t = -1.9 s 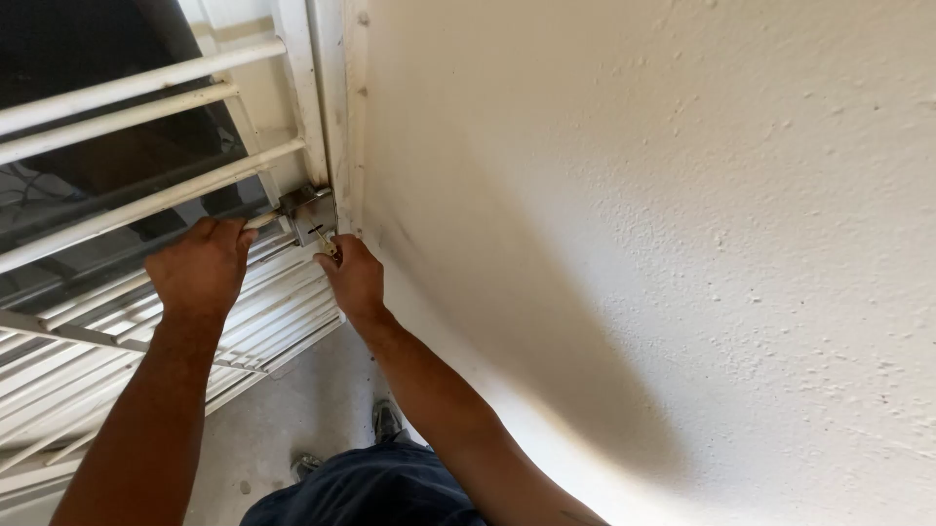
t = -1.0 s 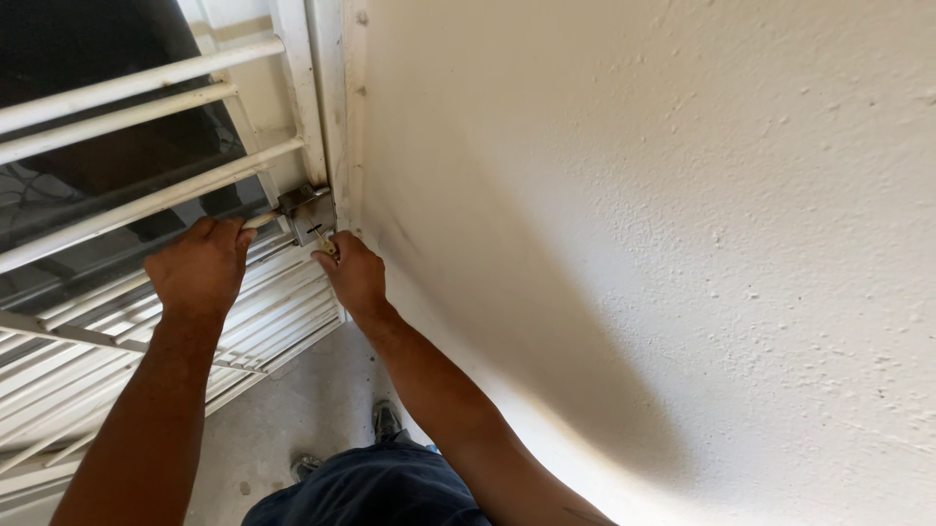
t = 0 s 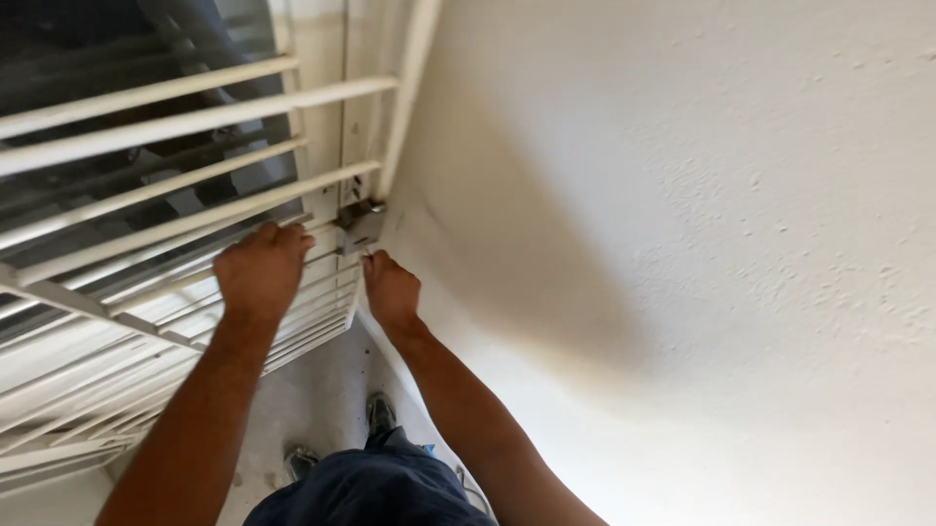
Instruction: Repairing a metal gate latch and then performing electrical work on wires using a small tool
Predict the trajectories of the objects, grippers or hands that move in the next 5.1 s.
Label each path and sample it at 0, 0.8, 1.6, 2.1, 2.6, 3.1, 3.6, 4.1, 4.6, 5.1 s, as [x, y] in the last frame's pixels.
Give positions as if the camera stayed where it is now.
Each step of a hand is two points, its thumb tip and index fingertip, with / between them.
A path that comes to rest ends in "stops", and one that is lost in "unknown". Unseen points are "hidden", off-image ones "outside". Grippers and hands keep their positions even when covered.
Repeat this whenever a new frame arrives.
white barred metal gate: [197, 256] [236, 274] [247, 491] outside outside [171, 454] stops
brass keys on a ring: [366, 253] [401, 333] outside hidden hidden hidden hidden hidden hidden hidden
left hand: [310, 238]/[293, 239] [333, 328]/[322, 326] outside outside [378, 471]/[388, 450] [335, 320]/[350, 306] [366, 209]/[361, 166] [351, 216]/[349, 203] [374, 209]/[366, 225] [356, 210]/[354, 220]
right hand: [364, 262]/[374, 273] [394, 345]/[405, 351] outside unknown

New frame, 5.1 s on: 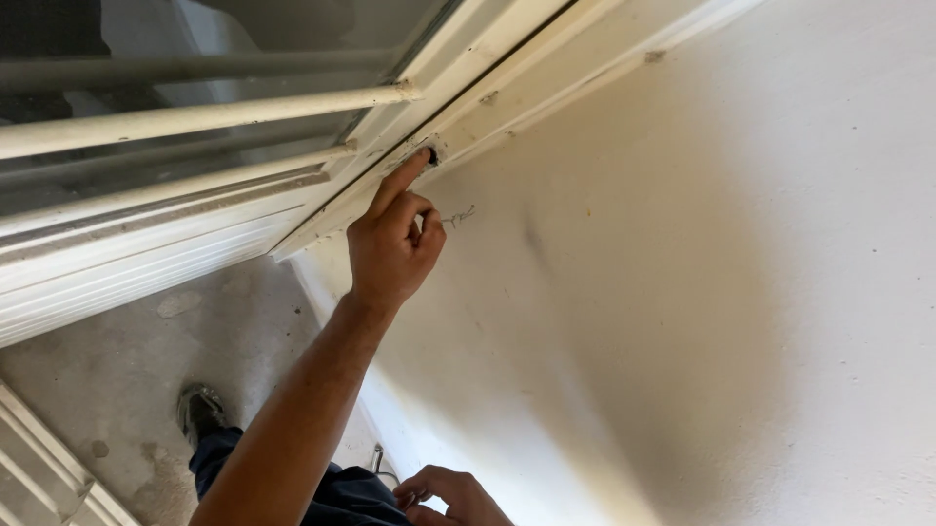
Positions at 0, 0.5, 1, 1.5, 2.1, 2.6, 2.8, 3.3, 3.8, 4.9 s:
left hand: [426, 212]/[424, 227] [419, 220]/[424, 191] [419, 227]/[418, 181] [433, 214]/[420, 170] [446, 212]/[439, 215] [434, 226]/[414, 159] [411, 219]/[410, 213] [412, 184]/[410, 207] [401, 225]/[389, 177] [392, 266]/[395, 270]
right hand: [407, 508]/[396, 496] [410, 509]/[398, 499] [414, 506]/[404, 493] [416, 507]/[406, 494] [417, 503]/[406, 492] [415, 502]/[402, 493] [417, 500]/[407, 491] [427, 494]/[415, 483] [420, 497]/[411, 484] [408, 506]/[395, 496]

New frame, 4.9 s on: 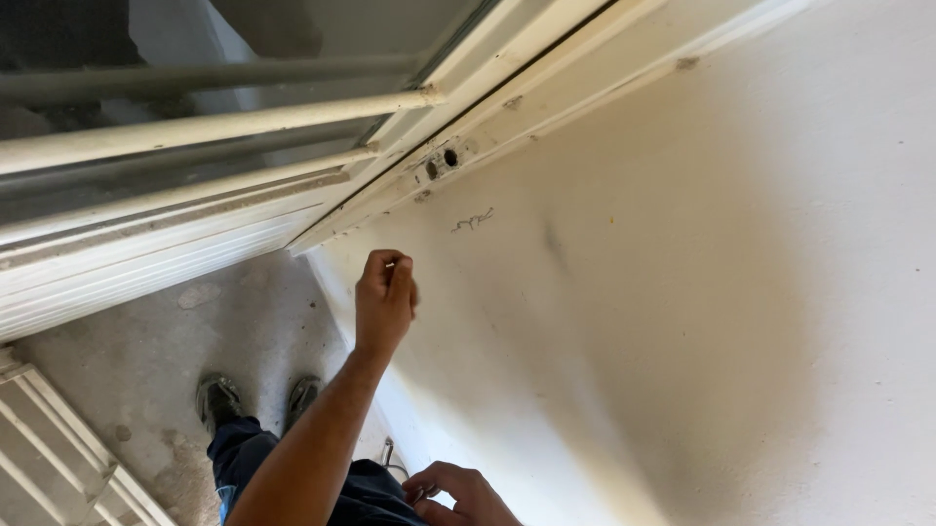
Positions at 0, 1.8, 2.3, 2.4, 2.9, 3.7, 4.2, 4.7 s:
white barred metal gate: [67, 460] [67, 460] outside outside outside [185, 245] [178, 140] [142, 116]
brass keys on a ring: hidden hidden hidden hidden hidden [476, 438] [452, 294] [428, 249]
right hand: [417, 502]/[405, 491] outside unknown

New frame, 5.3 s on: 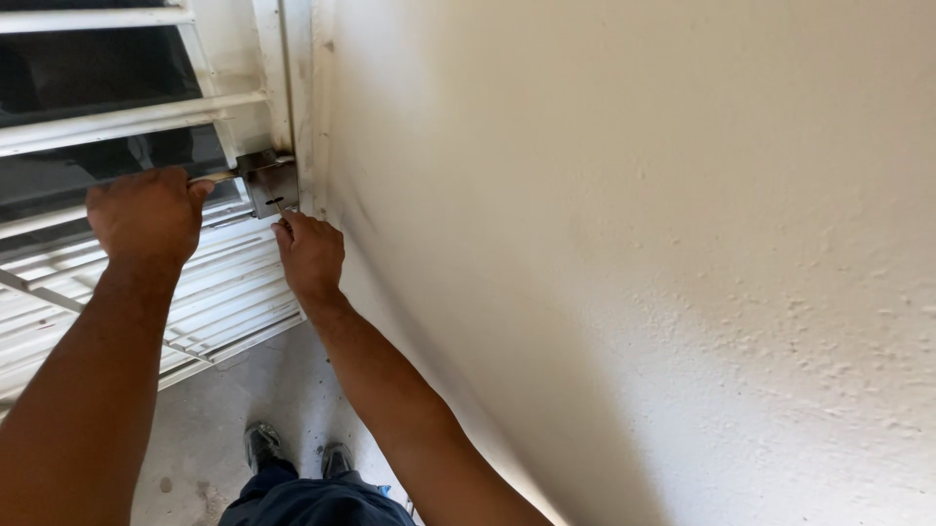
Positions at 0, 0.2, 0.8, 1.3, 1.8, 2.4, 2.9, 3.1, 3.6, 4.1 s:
white barred metal gate: [146, 205] [144, 200] [135, 206] [131, 209] stops

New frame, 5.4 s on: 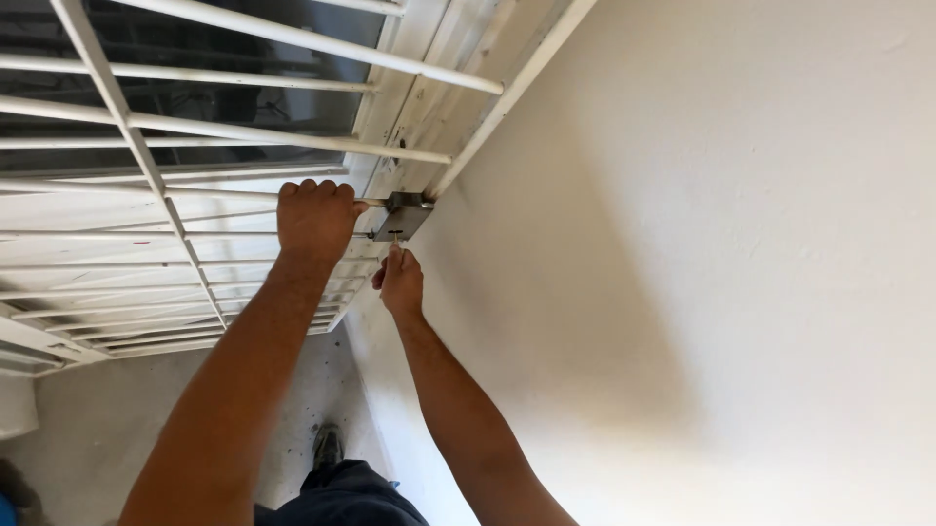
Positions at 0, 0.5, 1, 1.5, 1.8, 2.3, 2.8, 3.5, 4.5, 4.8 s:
white barred metal gate: [227, 197] [228, 222] [235, 213] [245, 184] [281, 162] [301, 161] [302, 165] [258, 152] [260, 113] [279, 109]
brass keys on a ring: [396, 245] [396, 288] [395, 269] [388, 227] [378, 207] [368, 188] [372, 191] [375, 195] [385, 195] [385, 195]
left hand: [362, 202]/[339, 207] [368, 249]/[344, 249] [366, 230]/[345, 228] [358, 183]/[332, 183] [339, 161]/[310, 161] [325, 145]/[296, 151] [326, 144]/[298, 155] [338, 156]/[307, 158] [342, 151]/[321, 159] [342, 149]/[317, 156]
right hand: [393, 249]/[381, 266] [395, 295]/[382, 312] [395, 274]/[382, 291] [390, 232]/[382, 245] [374, 205]/[383, 213] [365, 191]/[369, 210] [371, 191]/[367, 211] [374, 198]/[375, 216] stops

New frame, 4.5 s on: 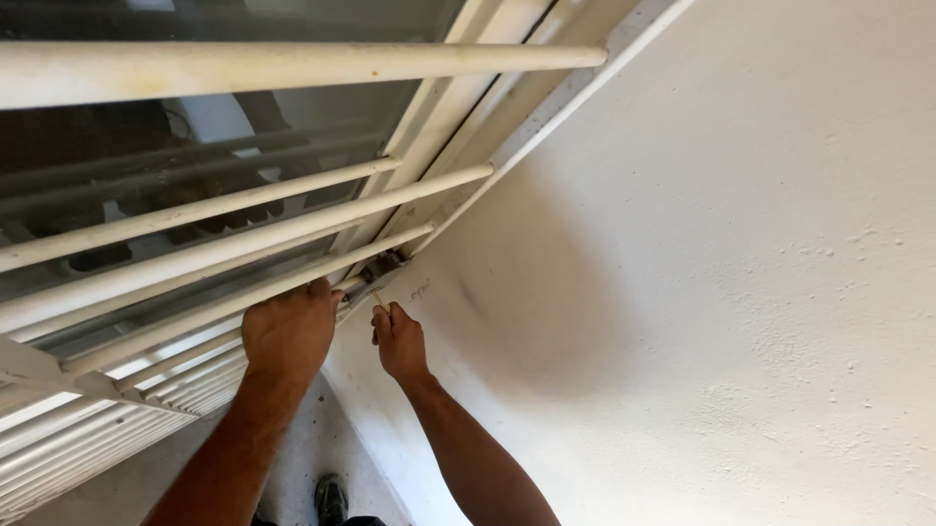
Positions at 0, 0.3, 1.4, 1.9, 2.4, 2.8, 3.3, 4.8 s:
white barred metal gate: [234, 278] [255, 269] [258, 290] [251, 319] [230, 327] [307, 375] [322, 502] outside
brass keys on a ring: [380, 302] [380, 302] [385, 316] [400, 327] [382, 336] [413, 444] [413, 444] hidden
left hand: [338, 294]/[314, 306] [339, 294]/[309, 304] [350, 309]/[321, 321] [361, 313]/[337, 329] [339, 335]/[307, 342] [361, 407]/[314, 397] outside unknown
right hand: [377, 306]/[374, 328] [372, 306]/[374, 326] [379, 326]/[386, 338] [415, 325]/[382, 341] [381, 340]/[376, 347] [452, 436]/[449, 407] outside outside

